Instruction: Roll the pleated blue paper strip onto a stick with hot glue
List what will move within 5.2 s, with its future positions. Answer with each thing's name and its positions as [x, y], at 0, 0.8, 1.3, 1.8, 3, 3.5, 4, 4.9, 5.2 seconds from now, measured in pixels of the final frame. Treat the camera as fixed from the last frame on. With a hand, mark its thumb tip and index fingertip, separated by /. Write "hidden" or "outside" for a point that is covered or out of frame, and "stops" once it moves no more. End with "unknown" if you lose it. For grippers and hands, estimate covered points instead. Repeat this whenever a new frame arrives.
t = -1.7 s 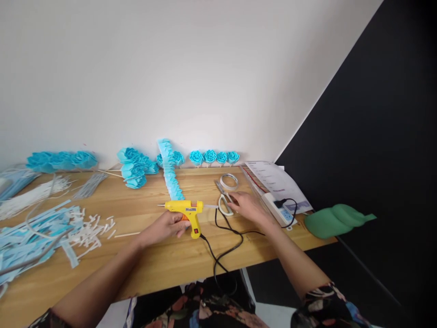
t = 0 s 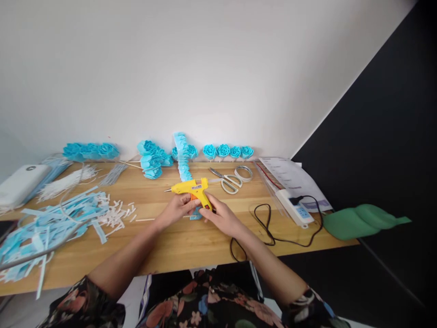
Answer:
yellow hot glue gun: [195, 190] [210, 175] [198, 158] [213, 180] [220, 177] [220, 175] [219, 175] [224, 173] [224, 173]
left hand: [201, 201]/[193, 210] [201, 194]/[207, 187] [208, 160]/[209, 161] [224, 192]/[219, 194] [193, 189]/[196, 192] [191, 191]/[192, 196] stops
right hand: [202, 209]/[199, 191] [207, 196]/[203, 190] [208, 258]/[198, 247] [230, 201]/[221, 196] [226, 182]/[222, 192] [218, 193]/[219, 190] [220, 191]/[220, 191] [226, 185]/[223, 184] [221, 193]/[222, 186]

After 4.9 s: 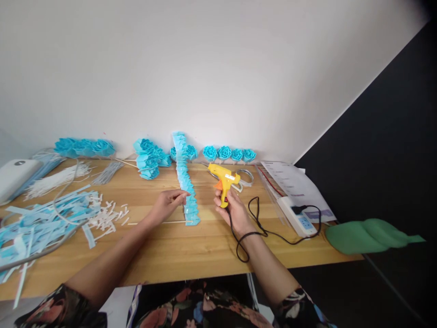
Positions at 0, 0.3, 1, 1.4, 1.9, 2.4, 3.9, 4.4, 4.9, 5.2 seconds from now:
yellow hot glue gun: [224, 178] [224, 178] [225, 177] [219, 181] [226, 181] [222, 184] [220, 185] [219, 185] [225, 187] [226, 204]
right hand: [226, 191]/[222, 190] [220, 199]/[221, 191] [218, 201]/[220, 191] [223, 193]/[222, 198] [227, 190]/[219, 186] [219, 194]/[214, 186] [220, 190]/[213, 187] [219, 189]/[213, 186] [222, 197]/[217, 193] [223, 211]/[219, 213]

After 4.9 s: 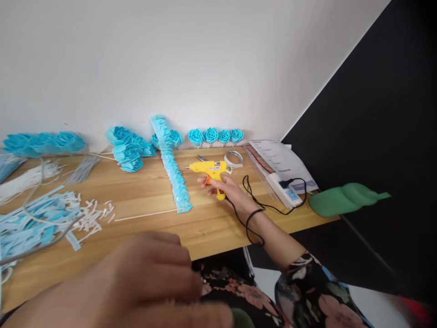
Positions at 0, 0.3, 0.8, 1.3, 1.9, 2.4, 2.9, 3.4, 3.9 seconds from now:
yellow hot glue gun: [212, 170] [215, 187] [209, 201] [209, 200] [218, 187] [210, 185] [206, 189] [203, 191] [199, 193]
thin wooden stick: [148, 215] [148, 215] [153, 213] [149, 215] [150, 209] [149, 204] [150, 208] [153, 208] [155, 207]
right hand: [210, 181]/[205, 178] [213, 194]/[209, 198] [208, 211]/[206, 216] [209, 208]/[207, 215] [220, 191]/[211, 194] [213, 186]/[199, 188] [208, 189]/[196, 194] [205, 193]/[194, 196] [202, 195]/[191, 195]

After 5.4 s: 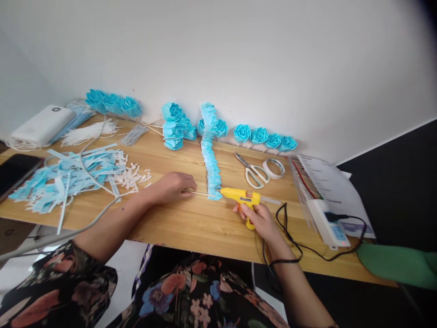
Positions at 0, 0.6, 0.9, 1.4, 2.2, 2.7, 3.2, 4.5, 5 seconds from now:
yellow hot glue gun: [244, 199] [243, 200] [243, 200] [242, 200] [251, 195] [250, 189] [245, 190] [242, 187] [239, 189]
left hand: [194, 192]/[192, 193] [193, 192]/[192, 193] [192, 191]/[192, 193] [191, 190]/[193, 194] [190, 189]/[193, 194] [191, 190]/[191, 195] [191, 191]/[191, 195] [188, 185]/[190, 190] [188, 184]/[191, 189]
right hand: [241, 205]/[235, 211] [240, 207]/[236, 213] [240, 206]/[236, 214] [239, 207]/[234, 211] [249, 200]/[238, 204] [248, 190]/[241, 202] [244, 192]/[238, 199] [240, 186]/[234, 196] [236, 192]/[231, 198]

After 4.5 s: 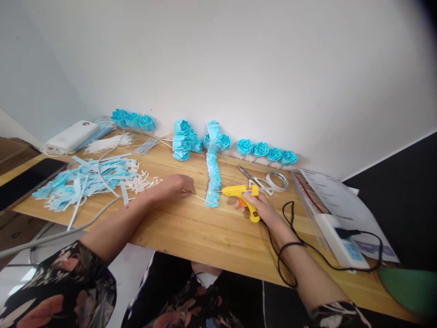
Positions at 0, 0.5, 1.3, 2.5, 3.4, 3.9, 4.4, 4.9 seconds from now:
left hand: [192, 192]/[194, 197] [192, 190]/[195, 196] [190, 190]/[192, 194] [193, 189]/[193, 194] [190, 190]/[192, 194] [203, 196]/[210, 200] stops
right hand: [243, 193]/[237, 204] [239, 199]/[234, 206] [240, 198]/[235, 206] [239, 201]/[233, 209] stops

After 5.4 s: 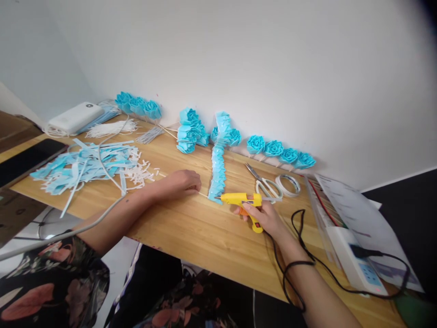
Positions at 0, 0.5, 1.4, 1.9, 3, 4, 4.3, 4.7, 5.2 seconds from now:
yellow hot glue gun: [246, 200] [245, 200] [252, 195] [253, 186] [253, 188] [250, 190] stops
left hand: [200, 190]/[196, 194] [200, 188]/[198, 194] [195, 186]/[198, 189] stops
right hand: [243, 204]/[237, 212] [244, 202]/[238, 211] [251, 196]/[242, 204] [250, 187]/[242, 197] [253, 187]/[242, 197] [249, 190]/[241, 203] stops

